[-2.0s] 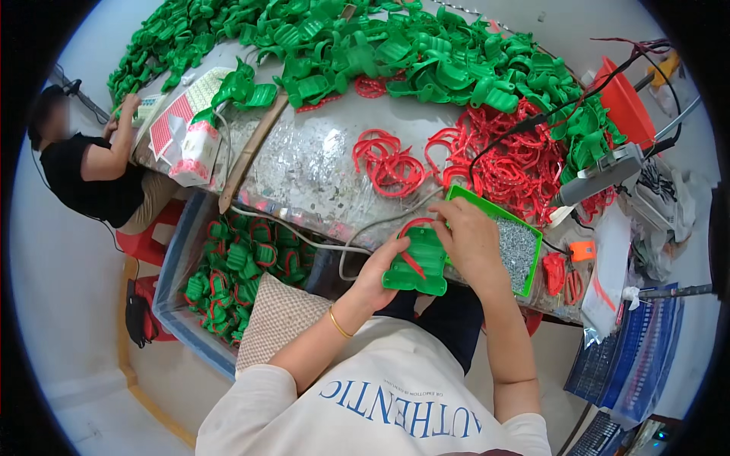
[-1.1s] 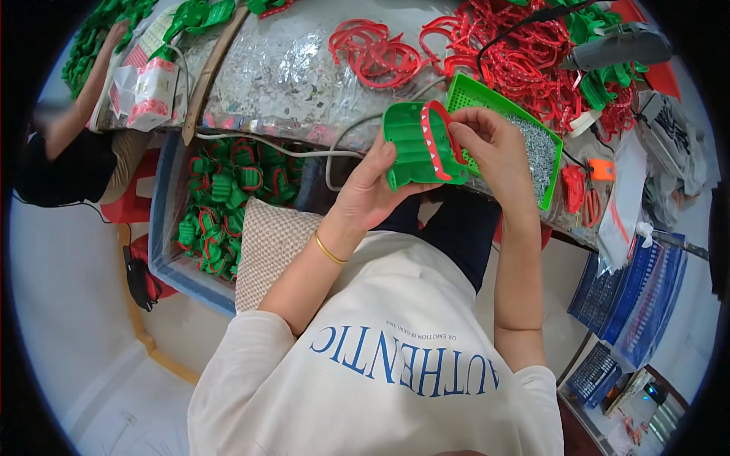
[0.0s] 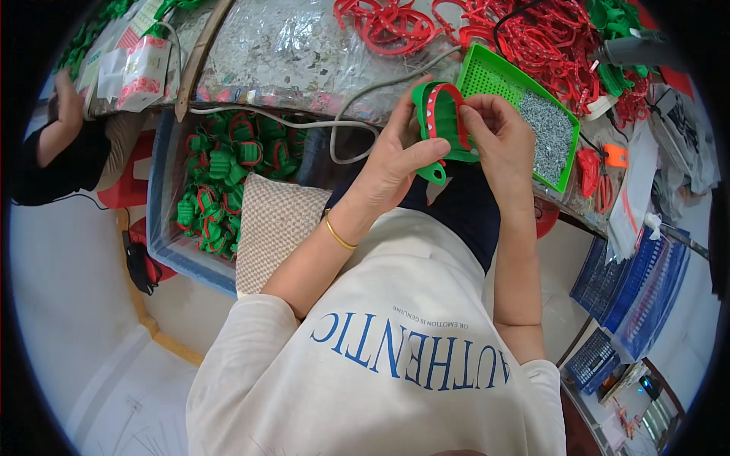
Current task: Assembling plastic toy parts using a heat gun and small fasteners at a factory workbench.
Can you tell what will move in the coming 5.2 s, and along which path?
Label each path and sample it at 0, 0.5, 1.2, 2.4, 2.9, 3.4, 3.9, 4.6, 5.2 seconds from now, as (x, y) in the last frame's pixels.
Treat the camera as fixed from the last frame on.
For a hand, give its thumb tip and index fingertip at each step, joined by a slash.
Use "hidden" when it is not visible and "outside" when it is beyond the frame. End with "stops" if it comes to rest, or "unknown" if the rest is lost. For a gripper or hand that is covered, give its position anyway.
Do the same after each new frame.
green plastic toy jaw: (441, 129) (435, 144) (467, 157) hidden (473, 148) (474, 147) (476, 147) (484, 163) (476, 150)
red U-shaped toy teeth strip: (445, 100) (436, 104) (477, 116) hidden (480, 110) (482, 109) (482, 110) (493, 127) (484, 114)
gray electric screwdriver: (639, 51) (639, 51) (660, 103) (570, 59) (573, 60) (614, 92) (597, 88) (613, 120) (586, 61)
left hand: (452, 146)/(427, 80) (408, 131)/(450, 119) (441, 123)/(492, 140) unknown
right hand: (465, 109)/(466, 105) (464, 137)/(472, 125) (666, 125)/(640, 74) (531, 36)/(537, 36) (540, 35)/(548, 37) (589, 51)/(588, 48) (560, 47)/(564, 48) (576, 79)/(582, 77) (552, 36)/(557, 38)

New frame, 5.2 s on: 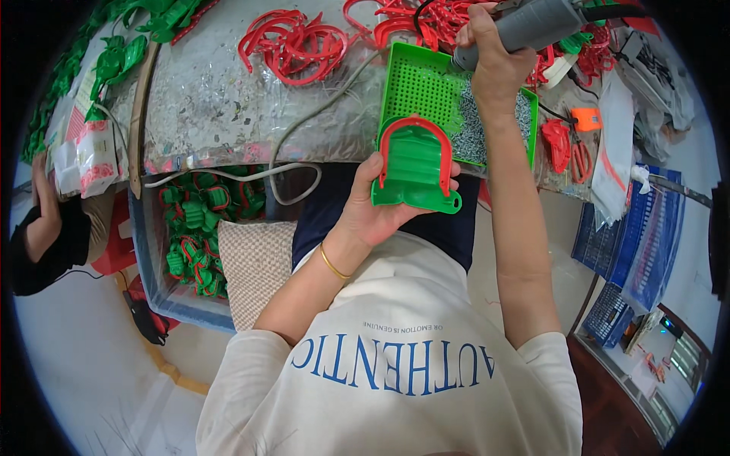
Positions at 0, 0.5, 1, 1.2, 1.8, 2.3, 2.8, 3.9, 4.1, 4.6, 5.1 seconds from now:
green plastic toy jaw: (414, 166) (414, 166) (415, 169) (415, 166) (415, 162) (419, 161) (427, 153) (421, 145) (421, 146) (431, 152) (433, 161)
red U-shaped toy teeth strip: (415, 123) (414, 124) (416, 125) (413, 122) (415, 117) (419, 115) (429, 108) (420, 102) (420, 101) (417, 104) (417, 110)
gray electric screwdriver: (525, 28) (517, 32) (517, 34) (519, 36) (574, 145) (561, 173) (640, 118) (518, 35) (522, 37) (556, 87) (555, 107)
left hand: (373, 145)/(439, 145) (372, 140)/(434, 138) (370, 143)/(437, 144) (373, 138)/(439, 142) (378, 137)/(435, 138) (379, 135)/(435, 133) (394, 124)/(445, 128) (377, 115)/(443, 122) (376, 115)/(442, 120) (386, 114)/(444, 119) (395, 120)/(446, 119)
right hand: (476, 10)/(484, 10) (463, 17)/(464, 31) (465, 22)/(464, 31) (487, 7)/(496, 5) (536, 99)/(533, 84) (537, 128)/(531, 121) (578, 70)/(574, 43) (469, 23)/(477, 17) (479, 18)/(487, 12) (478, 38)/(486, 27) (475, 55)/(482, 41)

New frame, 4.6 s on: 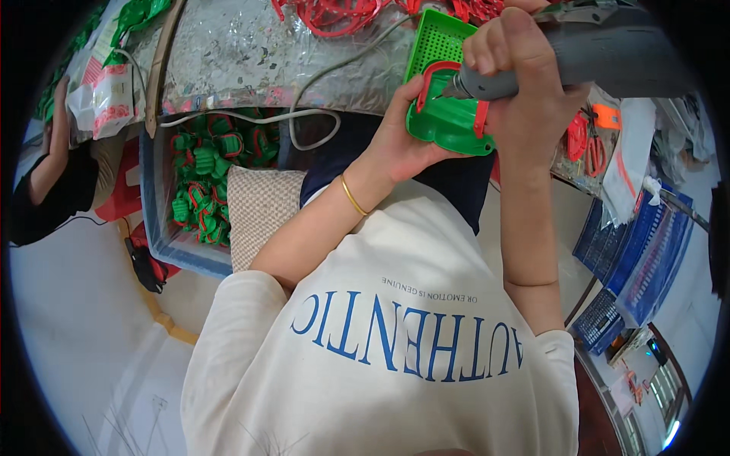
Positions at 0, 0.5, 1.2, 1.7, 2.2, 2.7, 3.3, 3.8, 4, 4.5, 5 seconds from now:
green plastic toy jaw: (452, 114) (453, 122) (453, 126) (323, 134) hidden hidden hidden hidden hidden hidden hidden
red U-shaped toy teeth strip: (444, 67) (443, 73) (444, 78) (325, 92) hidden hidden hidden hidden hidden hidden hidden
gray electric screwdriver: (576, 62) (575, 75) (568, 90) (647, 92) (624, 20) stops
green plastic toy jaw: hidden hidden hidden hidden hidden outside outside (268, 27) (319, 29) (354, 70) (319, 86)
green plastic toy jaw: hidden hidden hidden hidden hidden hidden outside (255, 20) stops
left hand: (413, 72)/(468, 86) (421, 78)/(470, 86) (428, 86)/(466, 90) (283, 124)/(335, 81) (232, 161)/(221, 150) outside (280, 6)/outside (256, 53)/(256, 42) (328, 82)/(317, 55) (287, 84)/(299, 48) (272, 86)/(332, 63)
right hand: (509, 9)/(518, 2) (505, 22)/(512, 14) (500, 52)/(502, 35) (636, 97)/(610, 27) (663, 98)/(675, 95) (562, 97)/(579, 79) (409, 33)/(413, 4) (324, 37)/(326, 16) (332, 59)/(339, 24) (376, 47)/(367, 48) outside

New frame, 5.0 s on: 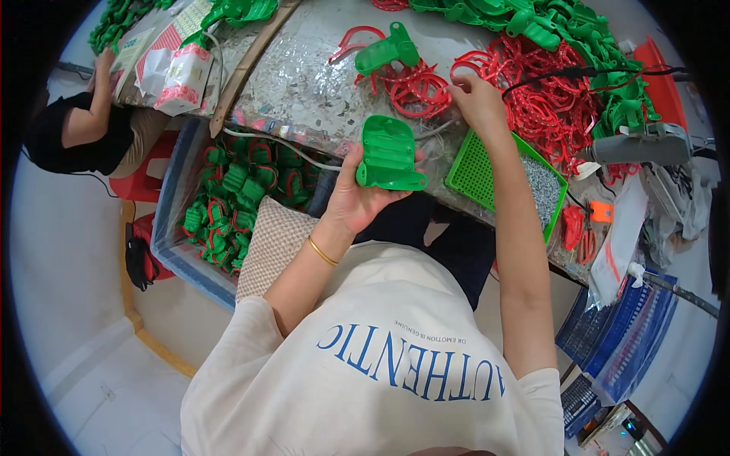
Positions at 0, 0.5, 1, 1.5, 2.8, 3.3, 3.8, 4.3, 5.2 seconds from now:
green plastic toy jaw: (389, 154) (373, 154) (421, 165) (454, 180) (458, 193) (455, 196) (454, 200) (454, 202) (481, 229)
red U-shaped toy teeth strip: (439, 91) (430, 64) (430, 133) (459, 150) (466, 171) (466, 176) (466, 183) (465, 175) (495, 196)
left hand: (354, 140)/(401, 137) (340, 139)/(381, 135) (386, 144)/(429, 145) (434, 169)/(453, 156) (461, 207)/(449, 154) (457, 206)/(450, 159) (455, 212)/(451, 164) (447, 206)/(449, 166) (466, 199)/(500, 218)
right hand: (451, 85)/(456, 77) (442, 63)/(451, 57) (461, 133)/(461, 119) (476, 187)/(480, 173) (476, 187)/(478, 183) (472, 193)/(475, 188) (472, 196)/(473, 194) (473, 201)/(476, 199) (622, 118)/(622, 108)

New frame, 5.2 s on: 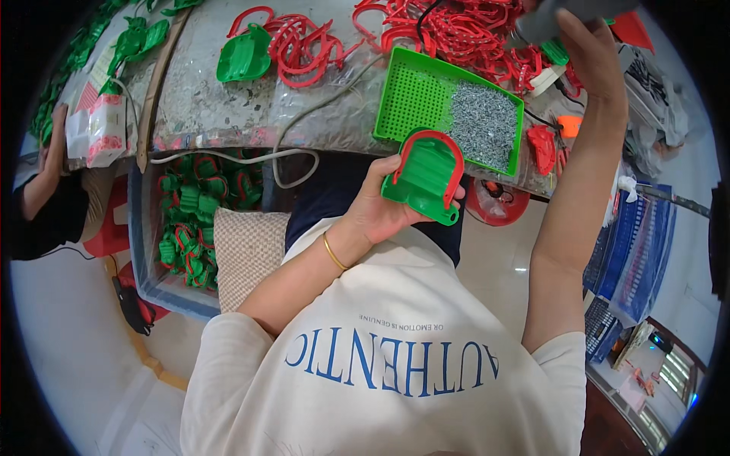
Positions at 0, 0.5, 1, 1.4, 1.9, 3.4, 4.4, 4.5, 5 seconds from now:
gray electric screwdriver: (570, 14) (569, 49) (510, 45) (507, 46) (529, 49) (517, 37) (487, 38) (497, 37) (553, 120)
green plastic toy jaw: (425, 177) (423, 157) (420, 152) (421, 152) (423, 151) (421, 147) stops
red U-shaped toy teeth strip: (432, 136) (428, 116) (424, 113) (426, 113) (426, 111) (423, 108) stops
left hand: (396, 149)/(448, 158) (391, 132)/(449, 142) (385, 128)/(443, 140) (388, 127)/(444, 138) (389, 124)/(445, 135) (389, 120)/(440, 132) (392, 120)/(444, 130) (390, 123)/(438, 129) (390, 123)/(431, 124)
right hand: (560, 10)/(558, 0) (523, 22)/(523, 20) (474, 32)/(484, 28) (472, 31)/(479, 30) (497, 24)/(504, 21) (487, 13)/(491, 11) (451, 15)/(458, 13) (472, 1)/(477, 1) (523, 81)/(517, 74)

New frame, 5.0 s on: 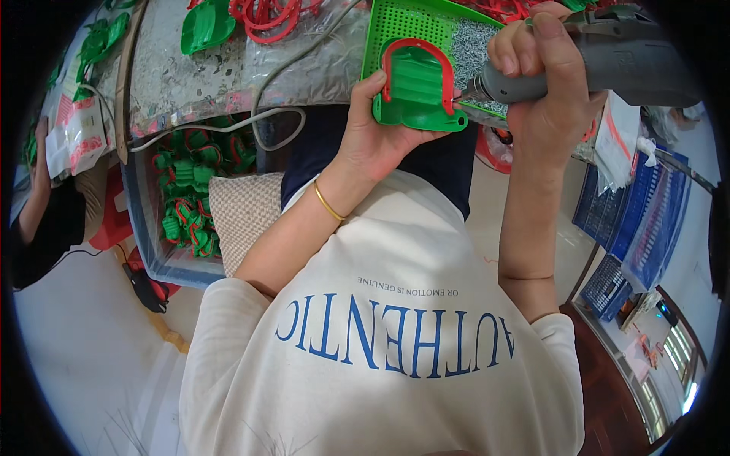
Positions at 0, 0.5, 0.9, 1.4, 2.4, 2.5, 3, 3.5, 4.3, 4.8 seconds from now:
gray electric screwdriver: (587, 68) (582, 77) (583, 76) (593, 48) outside outside outside (560, 21) (552, 38) outside
green plastic toy jaw: (417, 87) (417, 87) (413, 85) (387, 68) (391, 74) (391, 75) (394, 76) (394, 72) (397, 71) (399, 77)
red U-shaped toy teeth strip: (417, 43) (418, 42) (412, 39) (384, 20) (387, 31) (386, 31) (389, 32) (388, 28) (392, 26) (397, 31)
left hand: (378, 66)/(429, 66) (376, 67)/(426, 65) (373, 63)/(425, 63) (334, 52)/(409, 37) (345, 59)/(411, 50) (346, 60)/(412, 51) (348, 58)/(416, 51) (349, 54)/(409, 46) (352, 54)/(407, 48) (354, 59)/(421, 52)
right hand: (543, 16)/(534, 7) (532, 29)/(529, 26) (544, 21)/(540, 18) (548, 3)/outside outside outside outside outside (502, 3)/(488, 8) outside

